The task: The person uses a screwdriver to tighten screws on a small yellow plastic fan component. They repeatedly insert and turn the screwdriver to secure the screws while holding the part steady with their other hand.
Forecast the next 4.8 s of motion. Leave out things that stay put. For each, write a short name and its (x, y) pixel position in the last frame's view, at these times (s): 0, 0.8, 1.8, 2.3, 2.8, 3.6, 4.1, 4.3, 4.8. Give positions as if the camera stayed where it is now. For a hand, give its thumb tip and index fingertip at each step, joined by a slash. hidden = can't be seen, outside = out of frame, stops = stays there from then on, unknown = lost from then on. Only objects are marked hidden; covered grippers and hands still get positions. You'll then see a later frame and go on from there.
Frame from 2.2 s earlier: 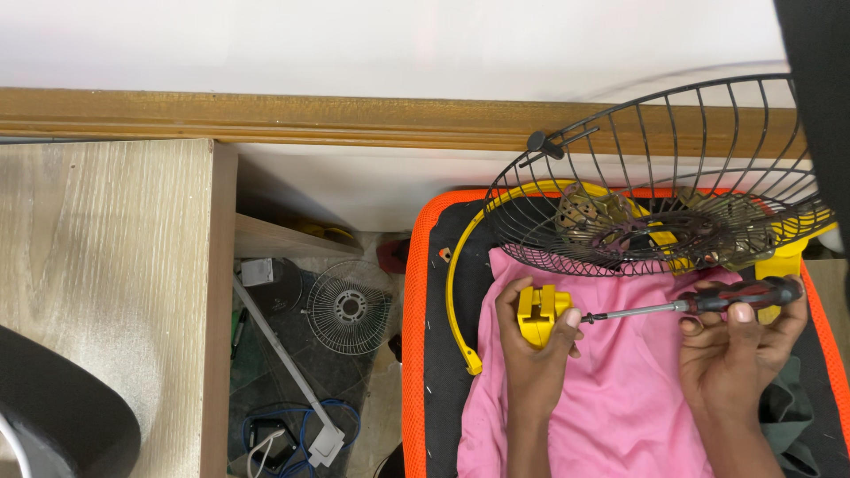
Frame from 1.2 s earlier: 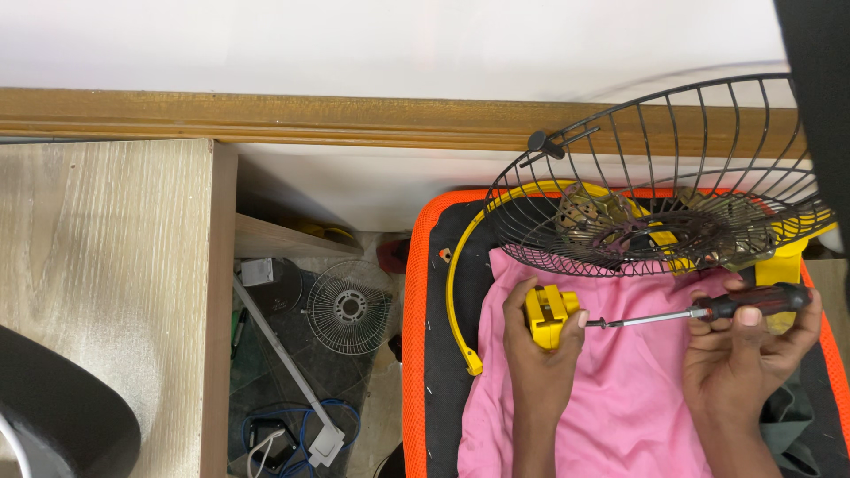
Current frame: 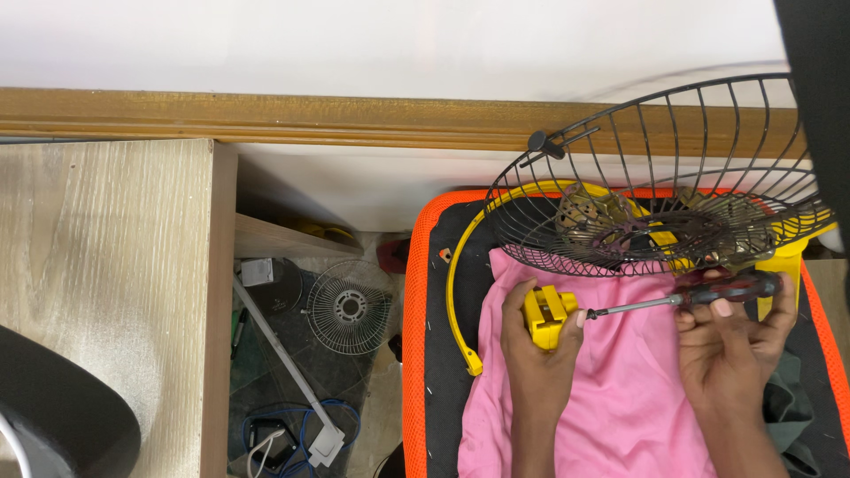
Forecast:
black and red screwdriver: (700, 295) (683, 298) (686, 303) (690, 301) (687, 301) (690, 306) (698, 306) (703, 310) (701, 303)
long black screw: (588, 315) (586, 314) (587, 324) (601, 319) (590, 319) (593, 324) (599, 324) (597, 330) (588, 316)
left hand: (580, 316)/(537, 283) (576, 315)/(535, 284) (581, 319)/(541, 286) (592, 321)/(546, 284) (579, 318)/(536, 286) (580, 324)/(540, 289) (599, 334)/(552, 291) (591, 332)/(547, 289) (583, 325)/(540, 282)
right hand: (716, 310)/(774, 287) (698, 305)/(740, 283) (703, 312)/(742, 291) (711, 321)/(740, 286) (702, 313)/(742, 290) (711, 313)/(735, 293) (714, 320)/(745, 299) (723, 323)/(765, 298) (725, 318)/(765, 293)

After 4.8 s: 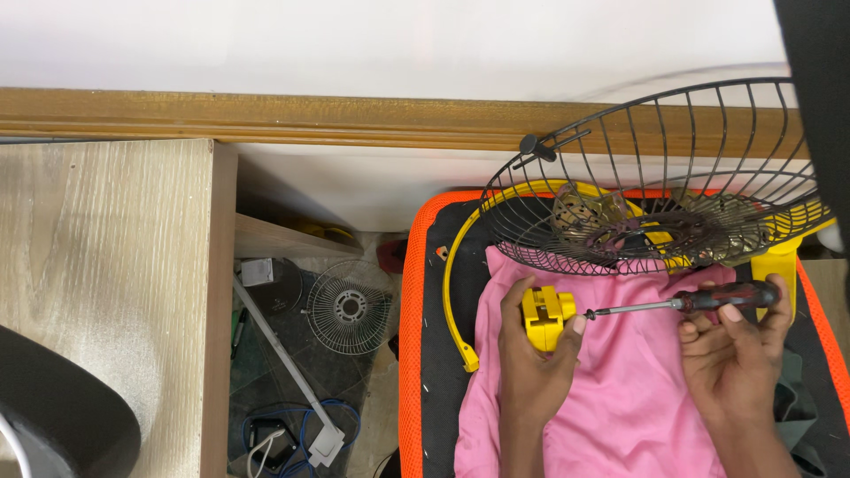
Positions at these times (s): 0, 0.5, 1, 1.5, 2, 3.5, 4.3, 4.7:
small yellow plastic fan component: (546, 316) (564, 317) (553, 319) (575, 317) (569, 337) (598, 334) (601, 331) (596, 324)
black and red screwdriver: (700, 301) (691, 306) (639, 405) stops
long black screw: (587, 315) (620, 301) (620, 301) (629, 318) (638, 335) (636, 357) hidden hidden
left hand: (582, 323)/(539, 281) (590, 325)/(547, 280) (581, 316)/(536, 280) (610, 321)/(556, 278) (578, 342)/(571, 301) (620, 358)/(612, 316) (622, 357)/(623, 316) (615, 352)/(615, 313)
right hand: (724, 316)/(764, 292) (723, 316)/(753, 288) (655, 321)/(664, 307) (616, 336)/(609, 304) (642, 337)/(648, 325) (652, 358)/(672, 357) (623, 353)/(635, 340) (617, 356)/(623, 345)

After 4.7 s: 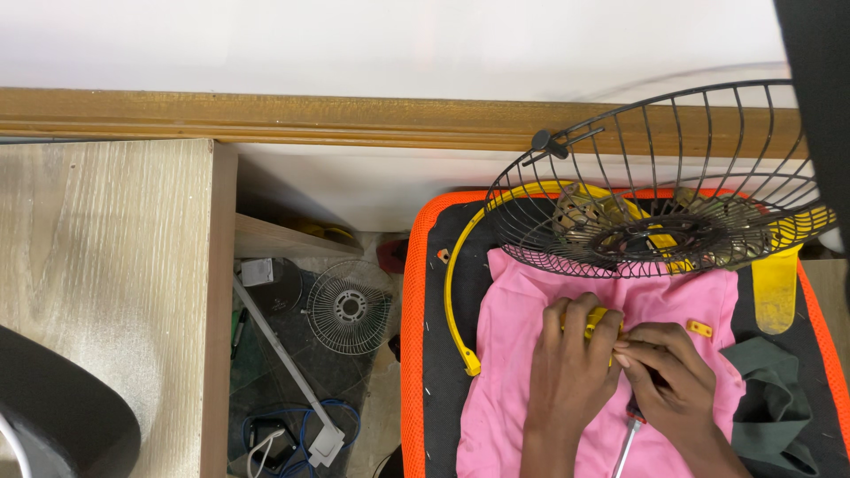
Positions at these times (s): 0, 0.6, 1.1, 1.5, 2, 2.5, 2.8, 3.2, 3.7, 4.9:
small yellow plastic fan component: (596, 324) (575, 324) (567, 323) (548, 317) (534, 303) (542, 304) (547, 303) (544, 303) (548, 312) (550, 315)
black and red screwdriver: (636, 412) (642, 400) (642, 371) (637, 364) (691, 330) (696, 327) (684, 333) (670, 337) (710, 334) (691, 321)
left hand: (615, 352)/(616, 313) (604, 324)/(582, 300) (600, 323)/(565, 297) (576, 311)/(544, 292) (564, 317)/(541, 284) (548, 323)/(551, 283) (551, 327)/(560, 285) (554, 318)/(555, 283) (560, 329)/(560, 297) (564, 326)/(559, 299)
right hand: (617, 356)/(623, 345) (637, 326)/(658, 299) (687, 321)/(698, 304) (688, 320)/(687, 294) (773, 331)/(778, 320) (783, 352)/(806, 333) (767, 365)/(798, 346) (694, 350)/(776, 327) (748, 347)/(818, 336) (715, 340)/(812, 320)

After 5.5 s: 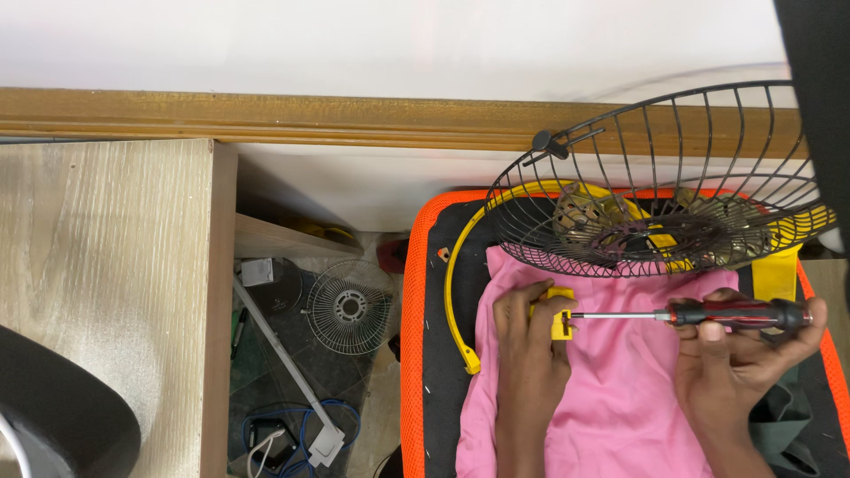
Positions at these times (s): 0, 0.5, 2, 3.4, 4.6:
right hand: (705, 327)/(803, 311) (706, 332)/(821, 311) (694, 317)/(792, 299) (704, 320)/(810, 296) (702, 320)/(823, 312)

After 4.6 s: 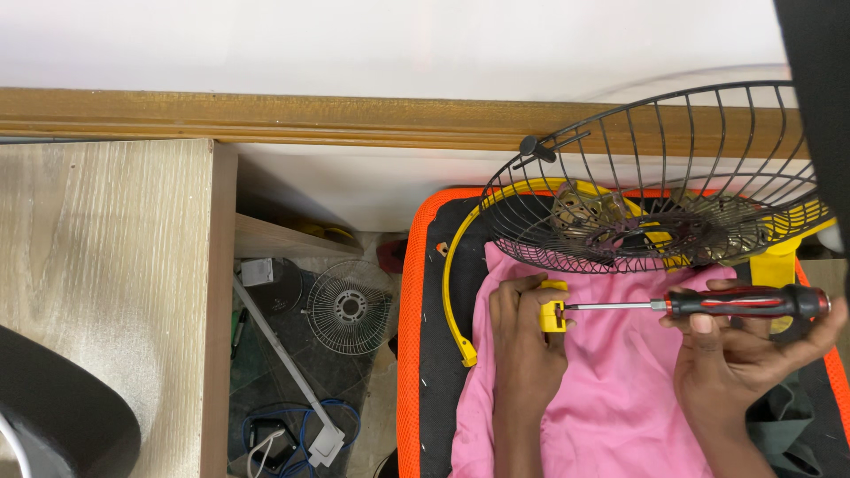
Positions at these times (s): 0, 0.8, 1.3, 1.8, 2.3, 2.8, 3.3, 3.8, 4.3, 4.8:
black and red screwdriver: (695, 303) (691, 303) (693, 316) (701, 325) (691, 308) (689, 303) (693, 304) (686, 303) stops
left hand: (564, 320)/(561, 292) (568, 315)/(558, 292) (563, 320)/(559, 292) (572, 314)/(556, 291) (568, 313)/(559, 288) (567, 317)/(560, 290) (567, 321)/(570, 298) (562, 331)/(576, 306) (565, 321)/(568, 307) (571, 312)/(562, 299)
right hand: (701, 319)/(822, 311) (689, 309)/(789, 286) (703, 330)/(809, 319) (707, 340)/(826, 336) (704, 323)/(807, 311) (700, 311)/(787, 294) (698, 314)/(799, 292) (698, 314)/(773, 294) (711, 318)/(789, 294) (705, 313)/(775, 289)

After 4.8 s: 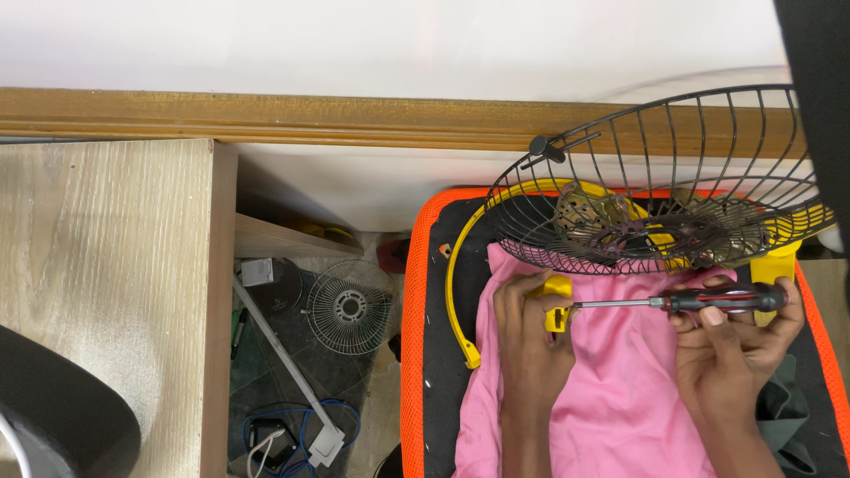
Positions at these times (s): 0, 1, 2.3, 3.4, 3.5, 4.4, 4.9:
small yellow plastic fan component: (555, 303) (559, 305) (593, 305) (594, 308) (588, 307) (586, 307) (576, 305)
black and red screwdriver: (685, 300) (691, 354) (648, 378) (651, 379) stops
long black screw: (570, 307) hidden hidden hidden hidden hidden (613, 310)
left hand: (571, 312)/(562, 298) (565, 327)/(573, 304) (608, 329)/(617, 307) (593, 327)/(604, 300) (593, 324)/(598, 301) (595, 339)/(615, 319) (587, 331)/(601, 303)
right hand: (705, 313)/(774, 289) (736, 289)/(721, 289) (615, 321)/(605, 300) (614, 323)/(609, 308) (625, 315)/(615, 300) (612, 329)/(607, 310) (619, 320)/(614, 310)

